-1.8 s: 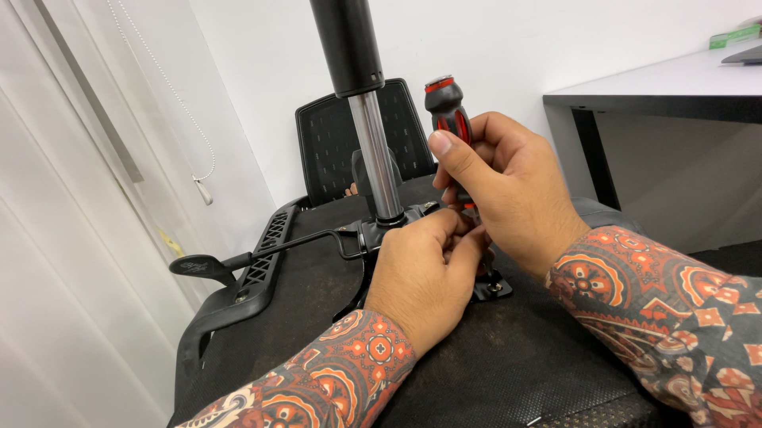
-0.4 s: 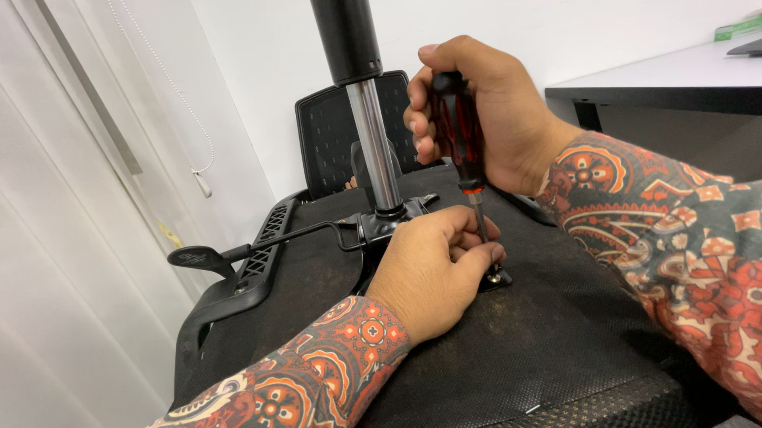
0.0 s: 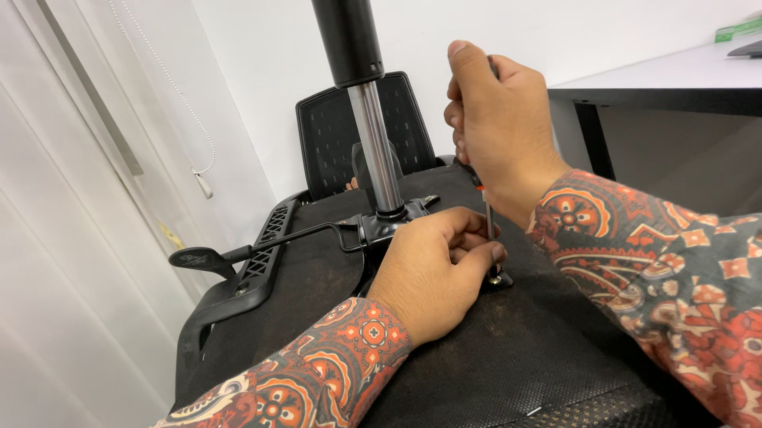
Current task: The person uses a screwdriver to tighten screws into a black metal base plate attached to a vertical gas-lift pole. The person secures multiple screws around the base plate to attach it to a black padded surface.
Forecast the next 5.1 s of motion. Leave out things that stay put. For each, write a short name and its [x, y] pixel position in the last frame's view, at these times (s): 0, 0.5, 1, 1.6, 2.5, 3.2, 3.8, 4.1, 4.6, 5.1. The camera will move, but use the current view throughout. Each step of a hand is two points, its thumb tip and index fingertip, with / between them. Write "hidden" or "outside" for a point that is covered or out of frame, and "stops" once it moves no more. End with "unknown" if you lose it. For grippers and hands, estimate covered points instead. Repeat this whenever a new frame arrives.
left hand: [496, 253]/[490, 243] [493, 244]/[493, 242] [491, 247]/[492, 247] [490, 246]/[494, 249] [491, 248]/[493, 251] [498, 255]/[496, 246] [496, 255]/[497, 253] [499, 254]/[499, 252] [496, 260]/[494, 258] [497, 257]/[492, 252]
right hand: [456, 45]/[459, 99] [463, 41]/[458, 102] [455, 50]/[454, 95] [443, 52]/[457, 102] [439, 52]/[448, 102] [471, 49]/[463, 96] [451, 54]/[470, 99] [445, 51]/[475, 96] [472, 60]/[469, 99] [447, 46]/[476, 98]

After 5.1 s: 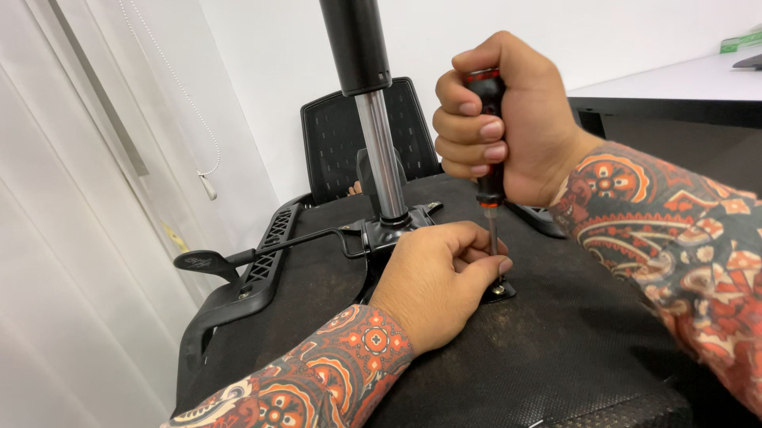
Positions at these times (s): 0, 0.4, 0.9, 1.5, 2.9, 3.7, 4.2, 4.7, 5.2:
red and black screwdriver: [489, 177] [477, 190] [487, 176] [482, 185] [484, 182] [486, 187] [491, 192] [504, 171] [482, 113]
left hand: [504, 264]/[499, 260] [501, 268]/[497, 265] [502, 265]/[500, 261] [502, 271]/[497, 266] [503, 275]/[498, 266] [503, 236]/[510, 257] [506, 246]/[511, 268] [505, 247]/[512, 249] [413, 180]/[420, 187]
right hand: [459, 52]/[487, 105] [478, 62]/[464, 120] [451, 53]/[472, 102] [477, 62]/[465, 110] [463, 62]/[465, 110] [449, 66]/[487, 111] [476, 72]/[484, 121] [504, 46]/[493, 116] outside/[493, 37]

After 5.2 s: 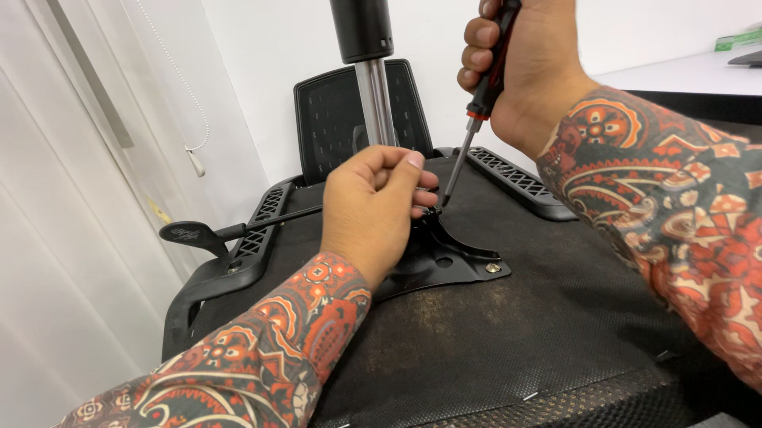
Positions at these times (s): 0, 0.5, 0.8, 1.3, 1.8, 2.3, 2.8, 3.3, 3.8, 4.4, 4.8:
red and black screwdriver: [487, 93] [503, 162] [497, 163] [433, 145] [343, 136] [270, 169] [258, 159] [493, 114] [498, 163] [501, 170] [504, 170]
left hand: [414, 157]/[422, 165] [426, 210]/[417, 197] [449, 200]/[446, 196] [407, 186]/[399, 185] [348, 175]/[346, 168] [294, 168]/[310, 179] [284, 152]/[295, 165] [396, 195]/[378, 169] [410, 212]/[400, 195] [413, 215]/[406, 202] [413, 215]/[406, 203]
right hand: outside/[501, 14] [559, 97]/[532, 121] [550, 107]/[517, 131] [441, 91]/[458, 100] [335, 115]/[349, 62] [266, 161]/[242, 121] [283, 148]/[266, 130] [505, 79]/[565, 38] [509, 136]/[544, 122] [516, 147]/[549, 134] [525, 146]/[552, 143]

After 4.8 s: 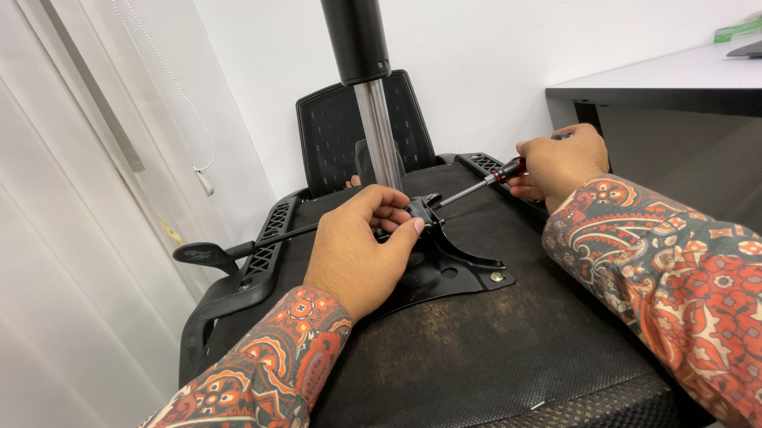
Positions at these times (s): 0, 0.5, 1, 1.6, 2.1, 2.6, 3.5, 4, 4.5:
left hand: [416, 223]/[409, 211] [416, 224]/[409, 211] [416, 224]/[409, 214] [433, 217]/[431, 206] [409, 213]/[406, 213] [404, 216]/[400, 211] [392, 222]/[366, 186] [253, 190]/[243, 185] [195, 217]/[180, 219]
right hand: [527, 146]/[554, 141] [524, 144]/[542, 145] [532, 133]/[545, 149] [554, 136]/[552, 155] [547, 112]/[551, 150] [546, 123]/[538, 146] [542, 127]/[548, 130] [539, 123]/[539, 125] [540, 110]/[540, 129]

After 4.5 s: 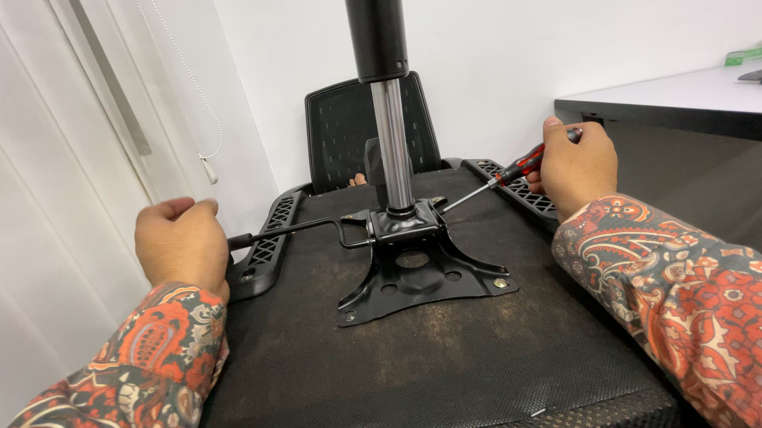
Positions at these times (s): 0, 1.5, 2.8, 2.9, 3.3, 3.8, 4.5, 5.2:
left hand: [207, 202]/[191, 203] [241, 232]/[246, 246] [236, 231]/[241, 254] [228, 229]/[234, 253] [235, 229]/[242, 249] [228, 229]/[227, 250] [227, 226]/[228, 244] [222, 227]/[221, 246]
right hand: [554, 122]/[552, 141] [549, 137]/[551, 151] [550, 149]/[552, 158] [548, 149]/[550, 158] [538, 142]/[548, 164] [545, 131]/[549, 164] [539, 124]/[550, 133] [530, 125]/[541, 133]

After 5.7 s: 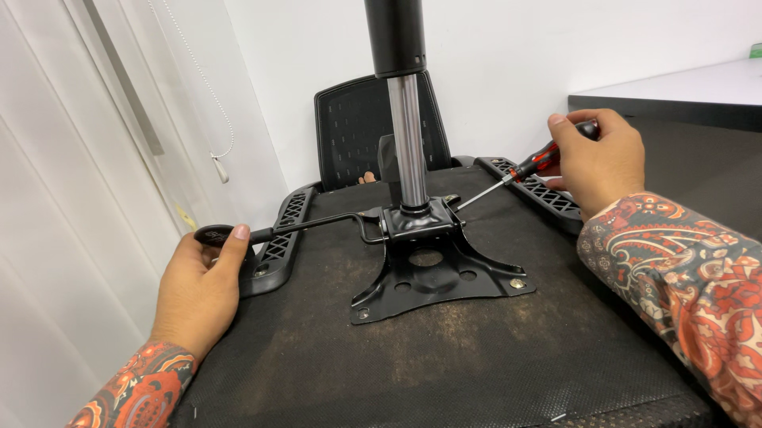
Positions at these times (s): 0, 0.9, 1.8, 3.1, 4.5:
left hand: [243, 229]/[230, 244] [435, 245]/[407, 189] [434, 248]/[403, 185] [437, 253]/[406, 187] [423, 257]/[397, 189]
right hand: [558, 124]/[563, 127] [564, 119]/[563, 123] [552, 107]/[569, 122] [554, 132]/[570, 122] [545, 132]/[567, 140]

